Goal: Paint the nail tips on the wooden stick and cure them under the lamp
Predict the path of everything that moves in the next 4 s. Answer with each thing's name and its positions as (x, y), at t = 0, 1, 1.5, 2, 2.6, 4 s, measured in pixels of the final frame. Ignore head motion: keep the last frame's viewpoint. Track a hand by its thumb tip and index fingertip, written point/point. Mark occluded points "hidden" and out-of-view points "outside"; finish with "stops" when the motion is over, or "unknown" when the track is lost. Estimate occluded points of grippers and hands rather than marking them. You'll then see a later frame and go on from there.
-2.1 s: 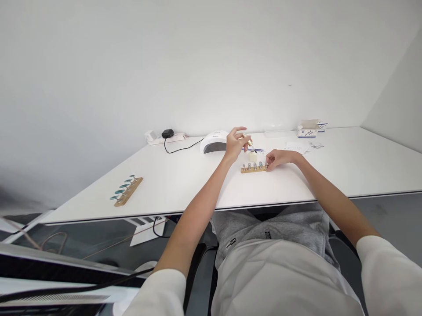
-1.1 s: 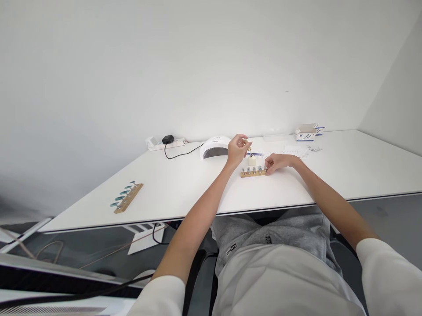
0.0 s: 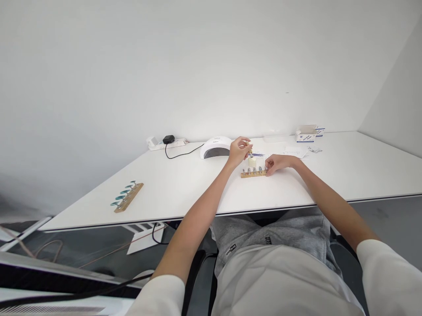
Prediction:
left hand: (253, 145)/(250, 142) (255, 153)/(254, 148) (253, 149)/(251, 145) (248, 139)/(243, 137) (254, 147)/(251, 145) (260, 153)/(255, 151)

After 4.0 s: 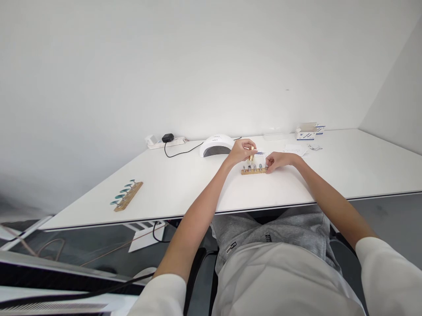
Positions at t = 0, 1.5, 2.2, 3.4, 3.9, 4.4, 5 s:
left hand: (259, 152)/(255, 150) (257, 149)/(253, 147) (257, 152)/(254, 150) (257, 151)/(254, 149) (257, 152)/(254, 150) (252, 146)/(249, 144) (255, 151)/(252, 149)

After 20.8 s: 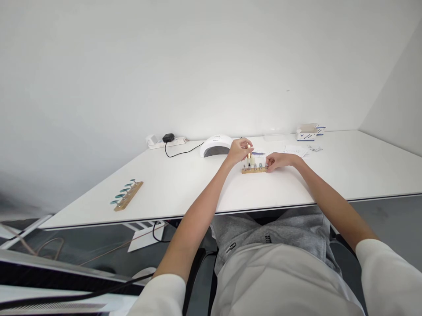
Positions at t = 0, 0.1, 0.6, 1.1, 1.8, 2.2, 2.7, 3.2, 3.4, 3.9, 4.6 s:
nail polish brush with gold cap: (249, 154) (249, 154) (248, 152) (249, 155) (245, 149) (231, 159) (226, 162) (233, 167) (233, 167) (232, 169) (229, 166)
wooden stick with grey-blue nail tips: (255, 169) (254, 169) (255, 169) (254, 170) (254, 170) (254, 170) (255, 177) (256, 184) stops
left hand: (254, 149)/(252, 148) (253, 149)/(251, 148) (251, 146)/(250, 145) (254, 150)/(252, 149) (249, 144)/(247, 142) (234, 151)/(230, 150) (226, 154)/(222, 155) (233, 159)/(228, 159) (234, 159)/(228, 159) (234, 160)/(228, 160) (229, 160)/(222, 159)
right hand: (267, 173)/(269, 167) (267, 173)/(269, 167) (267, 173)/(269, 168) (268, 173)/(269, 167) (267, 173)/(269, 168) (268, 173)/(270, 168) (269, 181)/(272, 177) (270, 185)/(272, 184) (270, 185)/(272, 185) (270, 185)/(272, 185) (274, 180)/(269, 172)

